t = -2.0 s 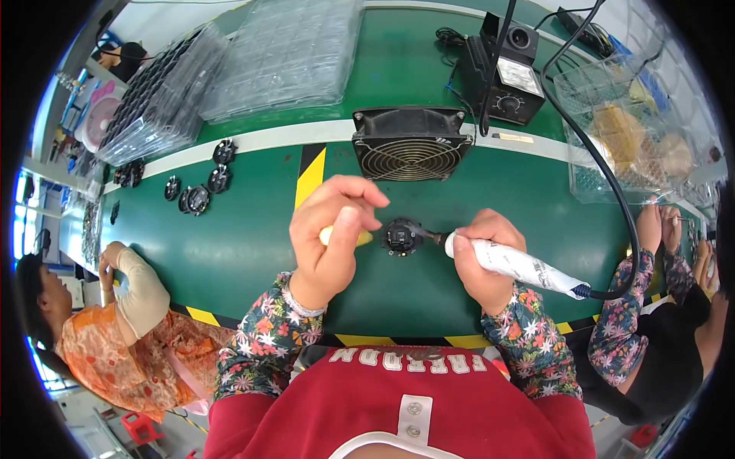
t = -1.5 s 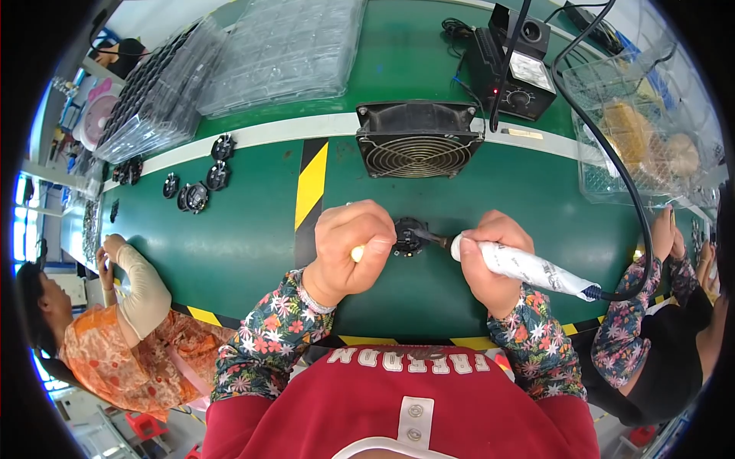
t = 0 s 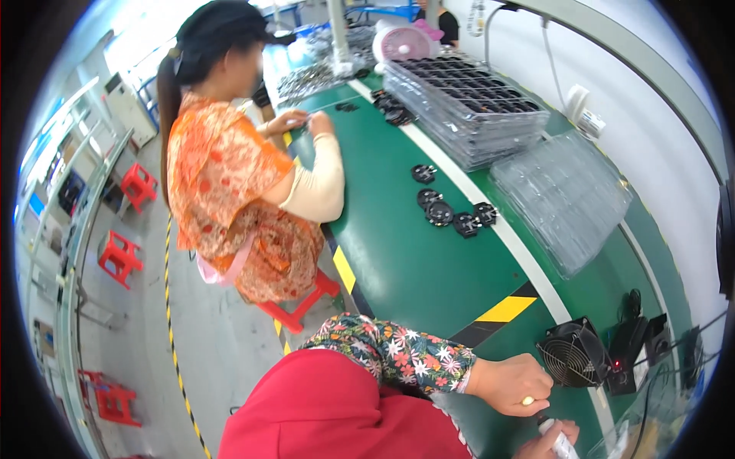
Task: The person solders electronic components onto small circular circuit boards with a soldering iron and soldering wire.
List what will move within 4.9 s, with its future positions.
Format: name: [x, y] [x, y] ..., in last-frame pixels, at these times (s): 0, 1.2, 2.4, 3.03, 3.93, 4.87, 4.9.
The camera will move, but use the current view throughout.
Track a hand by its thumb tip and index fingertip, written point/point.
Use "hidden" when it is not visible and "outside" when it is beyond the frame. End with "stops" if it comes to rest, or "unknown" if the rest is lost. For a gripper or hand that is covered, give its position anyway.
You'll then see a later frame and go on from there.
soldering iron with white wrapped handle: [562, 444] [550, 455] [551, 458] [551, 454] [551, 438] [545, 443] [545, 442]
yellow-handled pick tool: [528, 400] [521, 402] [524, 401] [517, 395] [498, 374] stops
left hand: [546, 406]/[530, 399] [539, 409]/[524, 399] [542, 407]/[527, 397] [533, 404]/[523, 398] [537, 382]/[520, 382] stops
right hand: [562, 422]/[560, 426] [549, 429]/[548, 434] [548, 429]/[550, 433] [547, 425]/[548, 428] [543, 405]/[544, 414] stops

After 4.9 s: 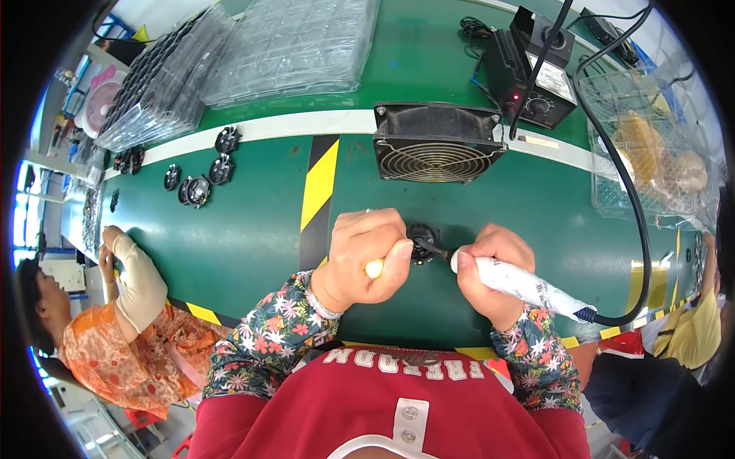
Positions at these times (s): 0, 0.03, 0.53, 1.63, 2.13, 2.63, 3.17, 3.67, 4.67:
soldering iron with white wrapped handle: [514, 281] [514, 281] [521, 282] [521, 282] [530, 274] [528, 278] [523, 273] [518, 286] [550, 251]
yellow-handled pick tool: [374, 267] [374, 267] [376, 268] [379, 266] [383, 264] [382, 259] [385, 254] [389, 255] [300, 248]
left hand: [411, 242]/[400, 254] [411, 242]/[400, 254] [412, 243]/[401, 255] [417, 241]/[399, 253] [416, 240]/[402, 253] [421, 237]/[401, 249] [417, 229]/[404, 246] [423, 231]/[410, 247] [426, 244]/[416, 230]
right hand: [462, 253]/[478, 259] [463, 254]/[479, 259] [470, 252]/[483, 259] [469, 254]/[486, 260] [476, 251]/[490, 260] [473, 255]/[490, 262] [469, 251]/[483, 258] [466, 259]/[481, 263] [515, 219]/[523, 230]

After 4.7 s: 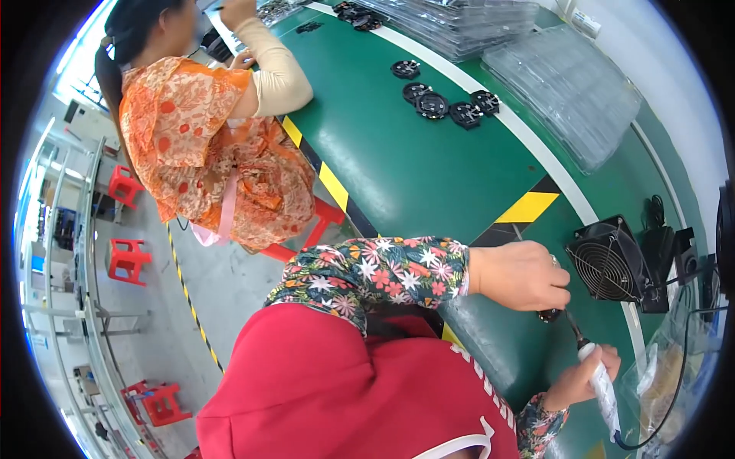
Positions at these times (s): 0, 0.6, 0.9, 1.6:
left hand: [555, 314]/[560, 300] [539, 314]/[542, 302] [537, 308]/[538, 299] [529, 306]/[532, 301]

